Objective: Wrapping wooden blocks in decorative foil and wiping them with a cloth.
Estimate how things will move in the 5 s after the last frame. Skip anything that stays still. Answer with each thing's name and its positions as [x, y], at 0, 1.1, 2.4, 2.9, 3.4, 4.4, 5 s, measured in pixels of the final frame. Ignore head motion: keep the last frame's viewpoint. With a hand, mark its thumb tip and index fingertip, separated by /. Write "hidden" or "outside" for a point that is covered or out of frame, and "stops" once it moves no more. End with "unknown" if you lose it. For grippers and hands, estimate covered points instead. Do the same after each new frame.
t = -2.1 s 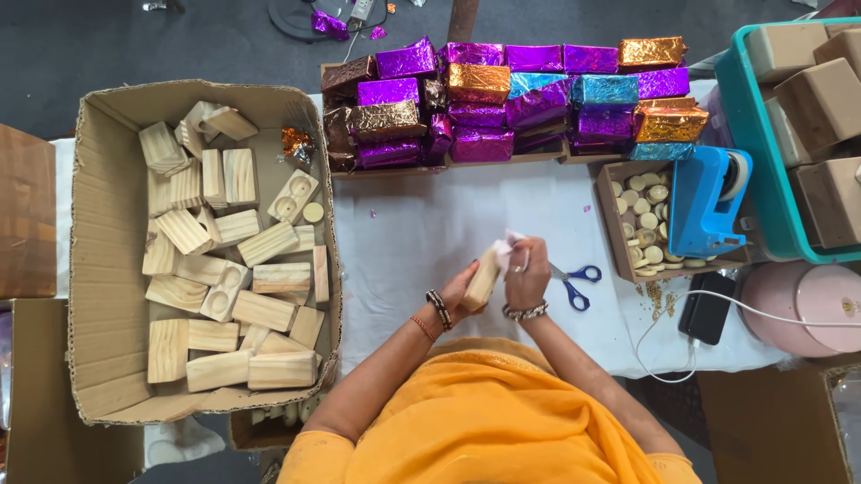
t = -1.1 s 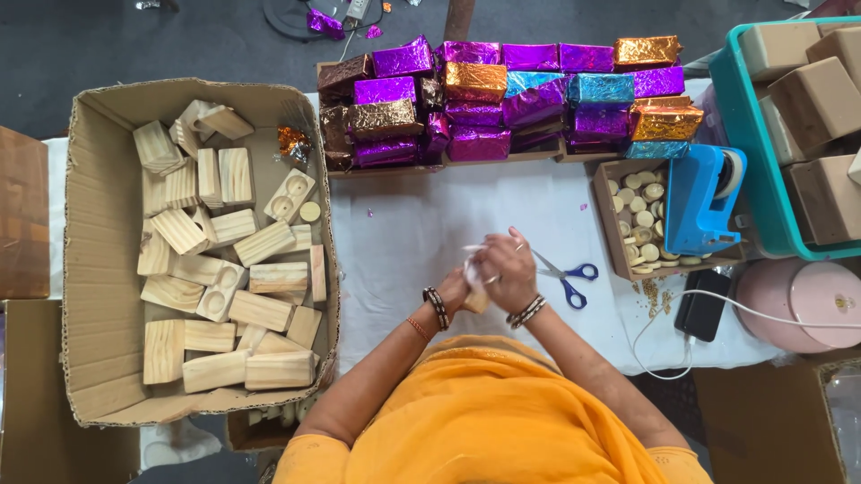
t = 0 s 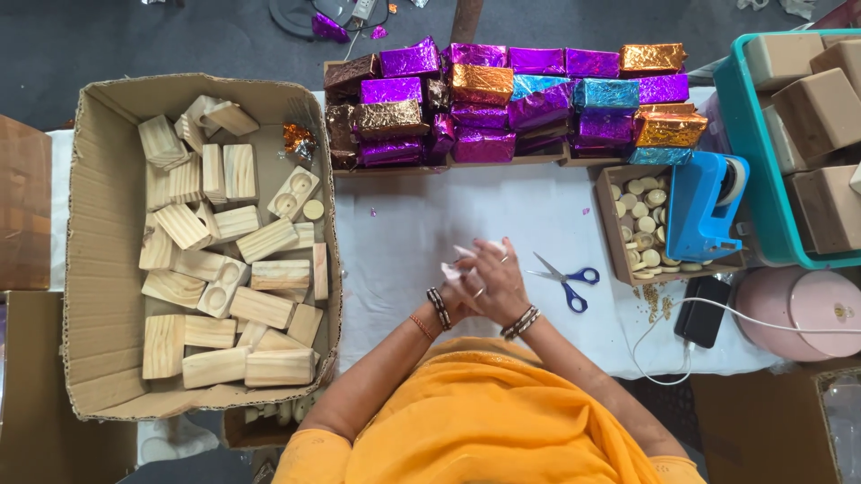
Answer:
wooden block with swivel lid: hidden [479, 278] [480, 286] [495, 262] [487, 280] [482, 285] [486, 290]
pale pink cloth: [455, 268] [514, 254] [506, 267] [471, 272] [521, 249] [510, 253] [509, 247]
left hand: [487, 266]/[503, 264] [473, 260]/[491, 269] [473, 259]/[479, 257] [475, 264]/[494, 266] [477, 259]/[494, 272] [487, 273]/[498, 277] [481, 263]/[503, 274]
right hand: [463, 274]/[461, 261] [514, 249]/[512, 247] [498, 257]/[493, 253] [465, 289]/[462, 273] [524, 239]/[518, 239] [506, 243]/[509, 245] [512, 240]/[504, 241]

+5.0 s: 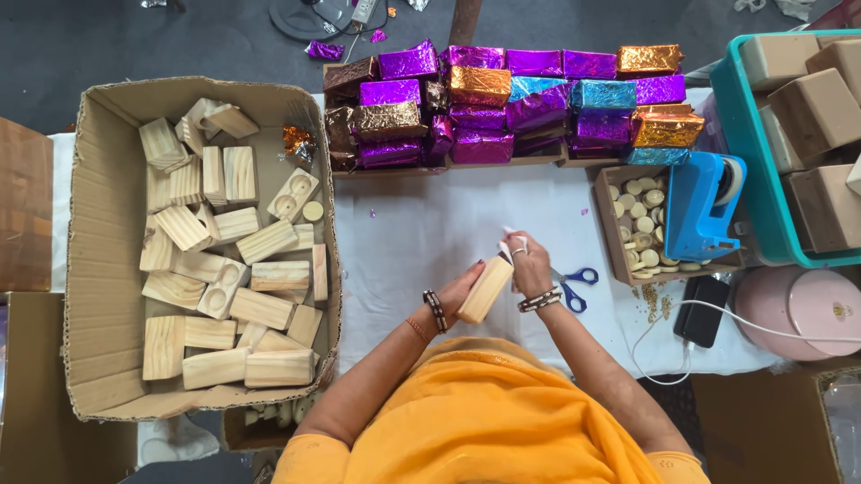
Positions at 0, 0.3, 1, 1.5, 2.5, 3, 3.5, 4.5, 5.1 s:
wooden block with swivel lid: [486, 289] [497, 268] [479, 273] [507, 259] [487, 272] [478, 278] [476, 270] [474, 291] [483, 265]
pale pink cloth: [509, 246] [465, 278] [511, 259] [461, 272] [461, 278] [501, 266] [501, 248] [477, 257] [512, 253]
left hand: [481, 262]/[503, 274] [486, 277]/[493, 277] [457, 244]/[479, 249] [490, 277]/[505, 267] [498, 293]/[505, 273] [476, 259]/[467, 244] [468, 247]/[497, 267] [484, 259]/[499, 266] [459, 241]/[475, 254]
right hand: [512, 239]/[504, 240] [460, 295]/[454, 282] [498, 249]/[499, 241] [457, 285]/[458, 263] [465, 281]/[458, 273] [486, 259]/[490, 251] [499, 256]/[498, 237] [477, 264]/[468, 254] [502, 240]/[497, 236]

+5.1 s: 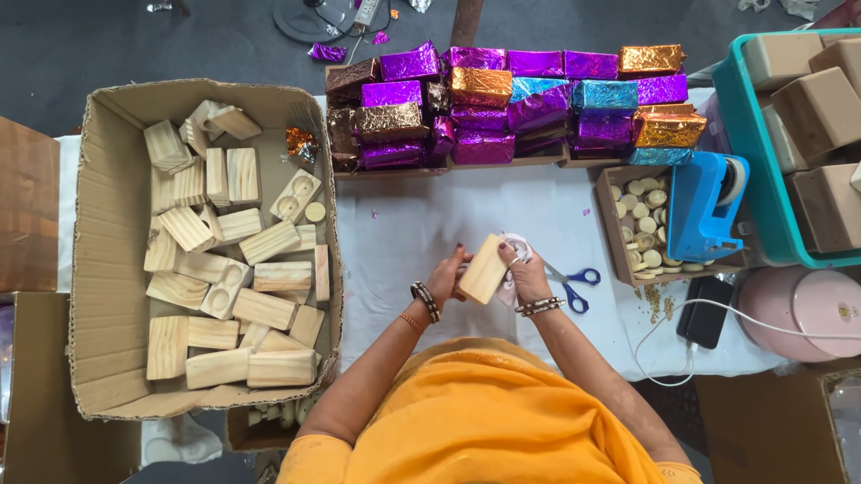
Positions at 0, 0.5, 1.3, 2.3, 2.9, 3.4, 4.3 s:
wooden block with swivel lid: [484, 270] [483, 276] [480, 285] [474, 288] [481, 276] [473, 274] [474, 296]
pale pink cloth: [514, 258] [473, 274] [501, 266] [492, 255] [505, 273] [497, 251] [487, 251]
left hand: [461, 246]/[477, 259] [469, 253]/[491, 248] [474, 259]/[492, 273] [472, 262]/[490, 268] [484, 267]/[470, 250] [465, 252]/[492, 261] [475, 258]/[496, 261]
right hand: [503, 245]/[499, 240] [464, 285]/[466, 256] [489, 261]/[489, 255] [492, 258]/[491, 255] [500, 250]/[493, 251] [498, 264]/[496, 244] [476, 267]/[470, 254]

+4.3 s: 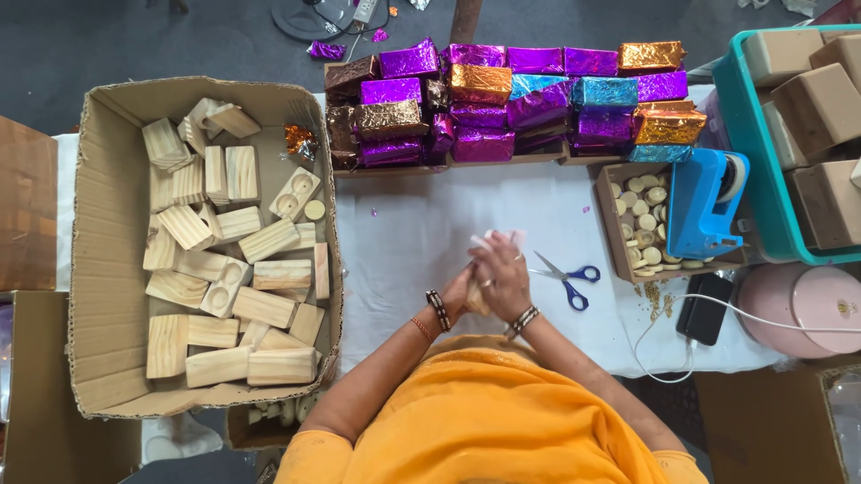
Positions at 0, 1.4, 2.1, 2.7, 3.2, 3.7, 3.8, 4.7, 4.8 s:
wooden block with swivel lid: [476, 294] hidden [485, 270] [482, 275] [481, 278] [471, 288] [471, 287] [479, 276] [475, 277]
pale pink cloth: [490, 249] [481, 260] [513, 254] [474, 265] [506, 263] [493, 258] [475, 270] [508, 254] [501, 259]
right hand: [479, 265]/[472, 252] [458, 292]/[452, 278] [504, 245]/[500, 240] [467, 283]/[458, 263] [503, 249]/[497, 254] [490, 268]/[494, 251] [458, 293]/[461, 268] [498, 257]/[505, 248] [500, 268]/[500, 247]

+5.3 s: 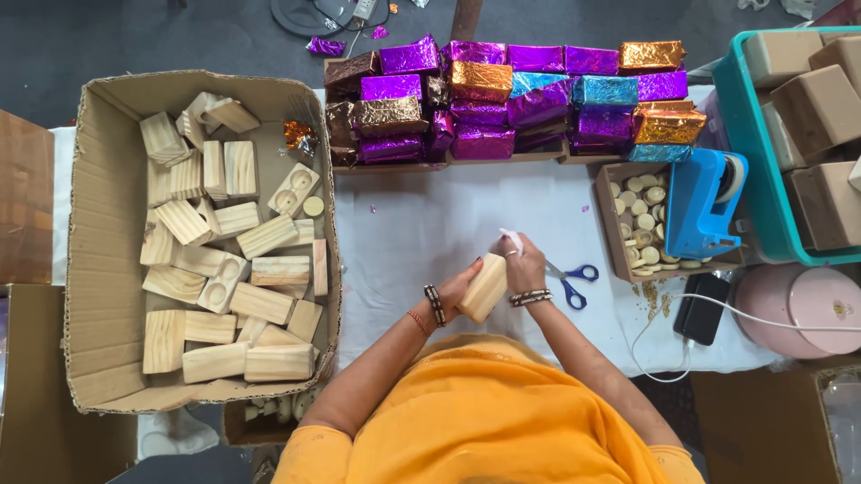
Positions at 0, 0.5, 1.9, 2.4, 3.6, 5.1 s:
wooden block with swivel lid: [484, 286] [473, 265] [449, 285] [464, 285] stops
pale pink cloth: [513, 242] [518, 258] [530, 305] stops
small round wooden cup: [312, 206] [312, 206] [312, 206] [312, 206] [313, 195] [439, 258]
left hand: [481, 259]/[500, 274] [452, 237]/[474, 231] [429, 254]/[452, 261] [450, 253]/[445, 241] [315, 193]/[313, 183] [435, 252]/[443, 246]
right hand: [502, 240]/[497, 241] [507, 245]/[503, 254] [640, 264]/[655, 257] [641, 262]/[659, 258] [639, 263]/[642, 254] [648, 228]/[660, 221]

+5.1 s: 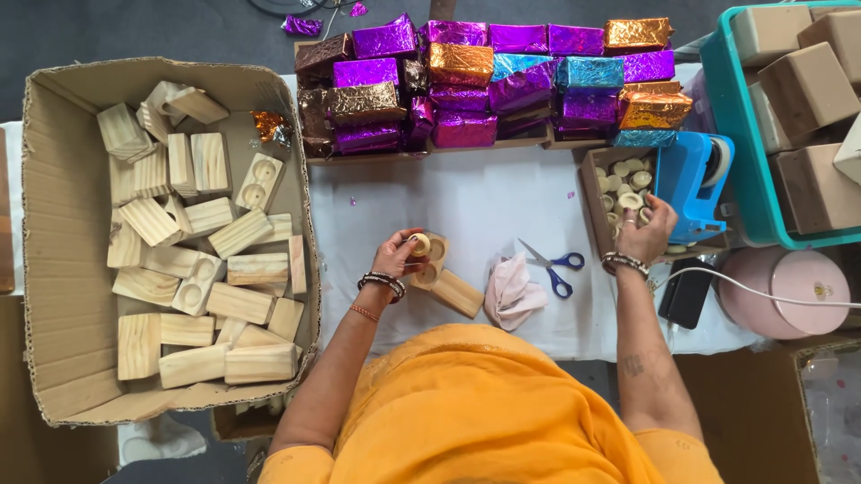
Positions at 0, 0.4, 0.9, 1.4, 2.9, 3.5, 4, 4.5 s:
wooden block with swivel lid: [439, 273] [439, 273] [439, 273] [439, 273] [443, 265] [434, 272] [454, 237] [450, 243]
pale pink cloth: [513, 290] [513, 290] [513, 290] [513, 290] [513, 290] [513, 290] [530, 283] [524, 272]
small round wooden cup: hidden hidden hidden [607, 192] [430, 277] hidden hidden hidden
left hand: [414, 238]/[422, 232] [413, 242]/[419, 236] [425, 243]/[422, 232] [428, 252]/[430, 237] [420, 255]/[415, 234] [444, 291]/[417, 245] [441, 251]/[449, 213] [437, 267]/[429, 235]
right hand: [629, 211]/[641, 203] [620, 216]/[612, 193] [618, 214]/[616, 203] [603, 200]/[608, 200] [481, 247]/[484, 233] [463, 257]/[457, 245] [489, 277]/[482, 264] [503, 287]/[503, 274]

